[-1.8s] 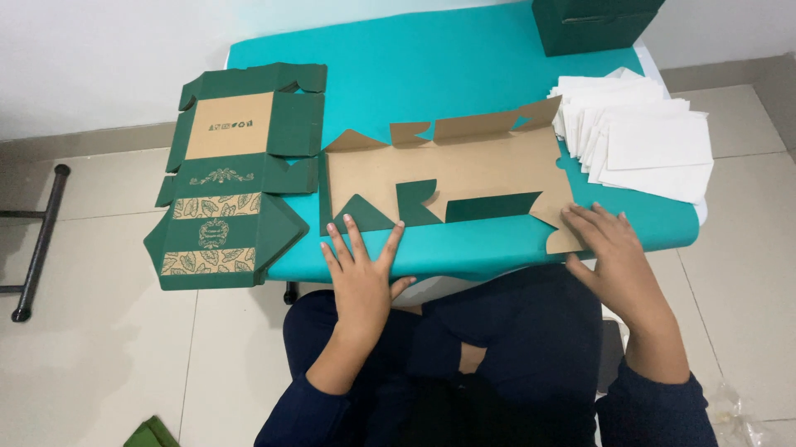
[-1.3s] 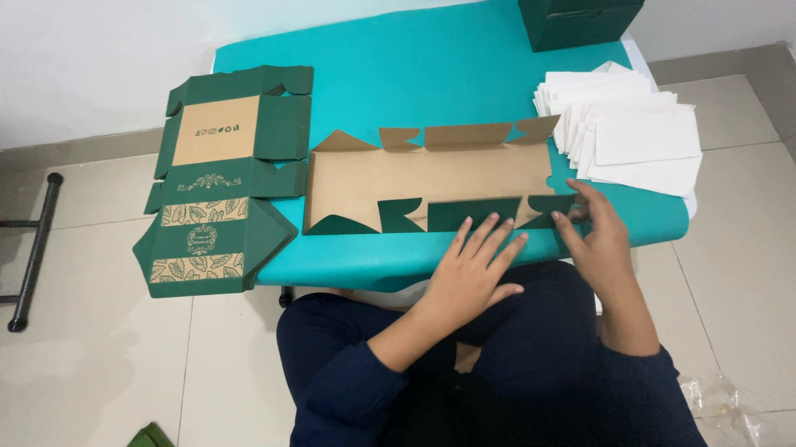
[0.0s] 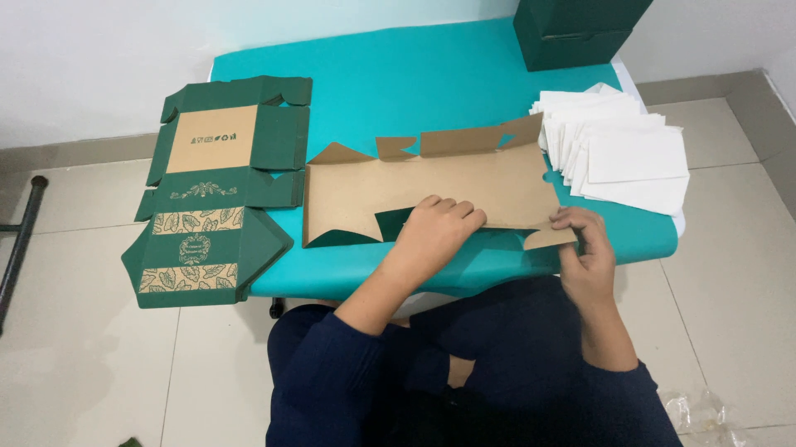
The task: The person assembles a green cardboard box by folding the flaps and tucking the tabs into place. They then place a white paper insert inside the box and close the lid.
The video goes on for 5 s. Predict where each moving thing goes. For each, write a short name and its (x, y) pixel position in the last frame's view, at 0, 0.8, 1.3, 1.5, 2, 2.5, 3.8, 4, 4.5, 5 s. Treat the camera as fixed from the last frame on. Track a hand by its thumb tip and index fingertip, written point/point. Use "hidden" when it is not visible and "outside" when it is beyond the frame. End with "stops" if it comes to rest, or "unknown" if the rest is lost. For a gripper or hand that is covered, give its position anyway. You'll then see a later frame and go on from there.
green cardboard box: (442, 184) (440, 126) (441, 128) (443, 126) (442, 125) (441, 122) (447, 121) stops
left hand: (470, 223)/(473, 220) (472, 163)/(473, 151) (474, 163)/(477, 152) (474, 163)/(478, 152) (475, 169)/(474, 158) (476, 162)/(477, 152) (452, 151)/(448, 146) (452, 153)/(451, 142) (462, 153)/(460, 144) (471, 160)/(463, 152)
right hand: (562, 229)/(554, 226) (510, 152)/(507, 149) (507, 153)/(509, 145) (505, 153)/(510, 144) (489, 161)/(490, 149) (482, 165)/(483, 146) stops

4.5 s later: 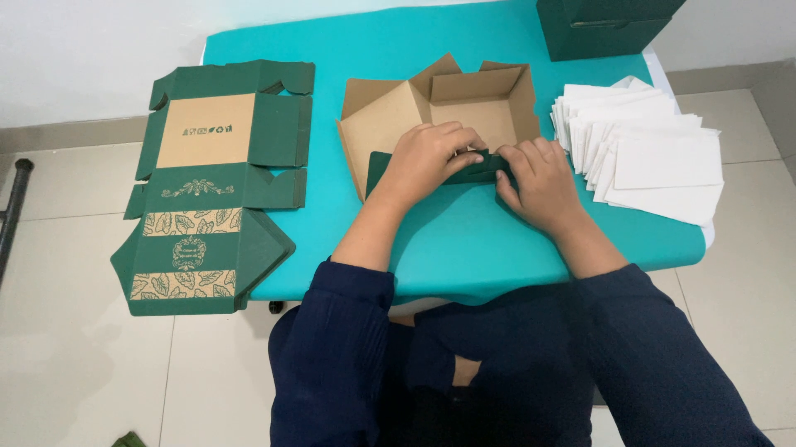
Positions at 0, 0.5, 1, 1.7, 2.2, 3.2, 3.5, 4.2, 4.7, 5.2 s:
green cardboard box: (465, 119) (465, 118) (472, 116) (443, 106) (430, 76) (442, 84) stops
left hand: (478, 156)/(476, 147) (486, 164)/(478, 155) (488, 154)/(483, 150) (410, 103)/(418, 94) (441, 156)/(442, 139) (443, 132)/(433, 129) (443, 137)/(432, 135) (439, 134)/(425, 129) (423, 116)/(409, 128) (429, 117)/(419, 122)
right hand: (495, 171)/(499, 150) (497, 169)/(499, 150) (544, 149)/(533, 121) (521, 160)/(510, 136) (507, 123)/(493, 83) (467, 120)/(461, 114) (456, 128)/(452, 120) stops

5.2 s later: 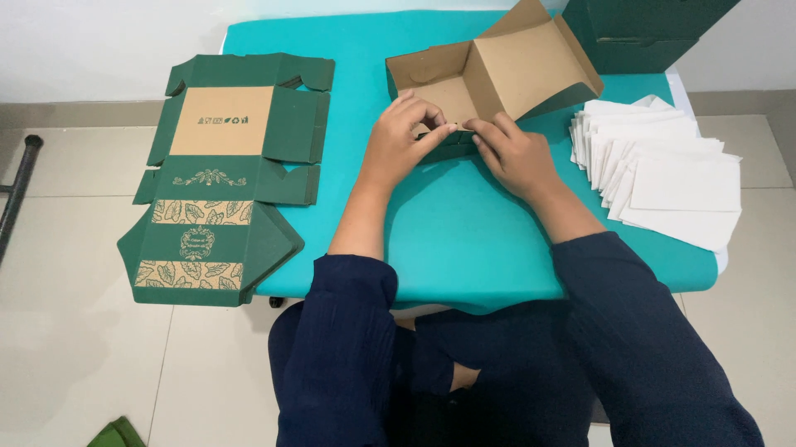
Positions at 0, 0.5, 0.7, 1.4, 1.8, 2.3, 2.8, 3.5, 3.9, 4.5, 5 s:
green cardboard box: (463, 93) (464, 92) (462, 92) (472, 135) (471, 140) (471, 141) (470, 140) (463, 133) (461, 121) (464, 127) (463, 127)
white paper napkin: (685, 183) (685, 183) (685, 183) (685, 183) (696, 188) (688, 188) (587, 131) (451, 160) stops
left hand: (449, 124)/(439, 128) (460, 141)/(452, 135) (463, 142)/(455, 138) (440, 123)/(437, 96) (441, 126)/(438, 101) (442, 127)/(437, 103) (440, 122)/(439, 102) (418, 113)/(424, 93) (413, 107)/(411, 81) (404, 97)/(419, 69) (411, 98)/(422, 78)
right hand: (474, 136)/(469, 125) (474, 138)/(468, 129) (478, 138)/(467, 130) (534, 115)/(519, 129) (625, 192)/(657, 182) (668, 176)/(665, 180) (586, 128)/(586, 134) (521, 84)/(554, 50) (532, 100)/(520, 77) (525, 98)/(516, 88) (534, 99)/(530, 107)

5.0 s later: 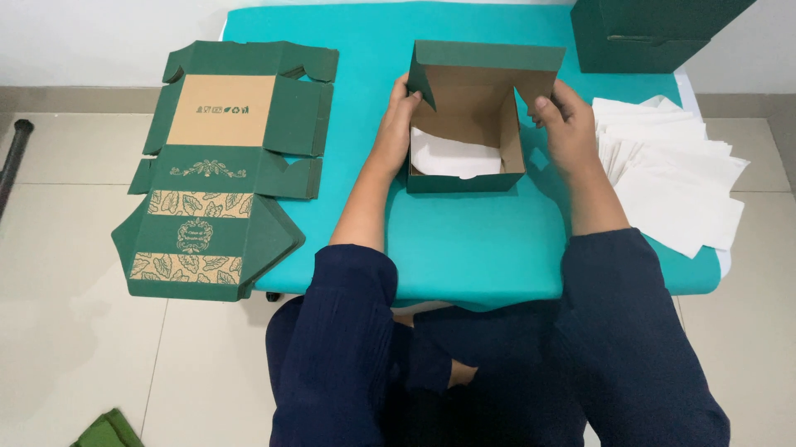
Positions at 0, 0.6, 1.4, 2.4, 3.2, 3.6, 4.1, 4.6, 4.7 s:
right hand: (541, 98)/(536, 106) (526, 112)/(528, 81) (508, 123)/(521, 87) (508, 133)/(517, 87) (517, 128)/(519, 87) (510, 135)/(518, 92) (523, 120)/(519, 91) stops

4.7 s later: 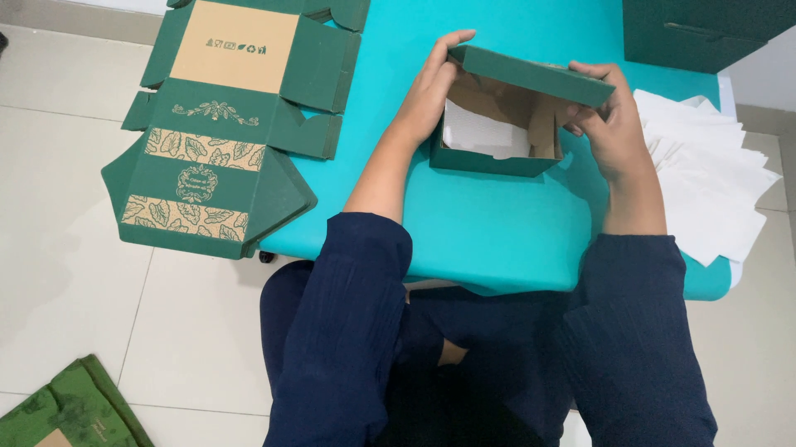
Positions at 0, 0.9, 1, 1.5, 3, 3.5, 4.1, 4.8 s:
green cardboard box: (502, 112) (507, 113) (507, 114) (523, 96) stops
left hand: (451, 66)/(475, 35) (450, 67)/(475, 30) (452, 66)/(465, 19) (485, 80)/(472, 31) (461, 60)/(472, 21) (460, 61)/(466, 29) (479, 79)/(467, 75) (458, 78)/(467, 39)
right hand: (567, 102)/(571, 72) (555, 117)/(572, 73) (563, 115)/(573, 70) (574, 99)/(593, 56) (575, 90)/(596, 55) (576, 88)/(596, 54) (576, 89)/(598, 55) (572, 100)/(591, 61)

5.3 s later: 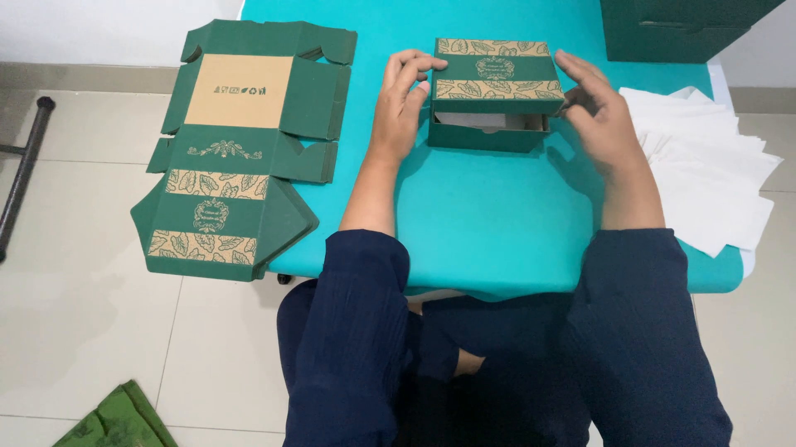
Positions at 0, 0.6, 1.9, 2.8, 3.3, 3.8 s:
green cardboard box: (493, 96) (493, 94) (494, 87) (524, 49) (562, 0) (567, 2)
left hand: (425, 82)/(446, 66) (440, 102)/(446, 59) (472, 120)/(458, 60) (465, 117)/(473, 86) (467, 116)/(471, 98) (469, 120)/(471, 101)
right hand: (574, 109)/(559, 58) (548, 104)/(552, 96) (542, 107)/(544, 101) (483, 110)/(487, 66) (513, 53)/(527, 5) (510, 50)/(542, 2)

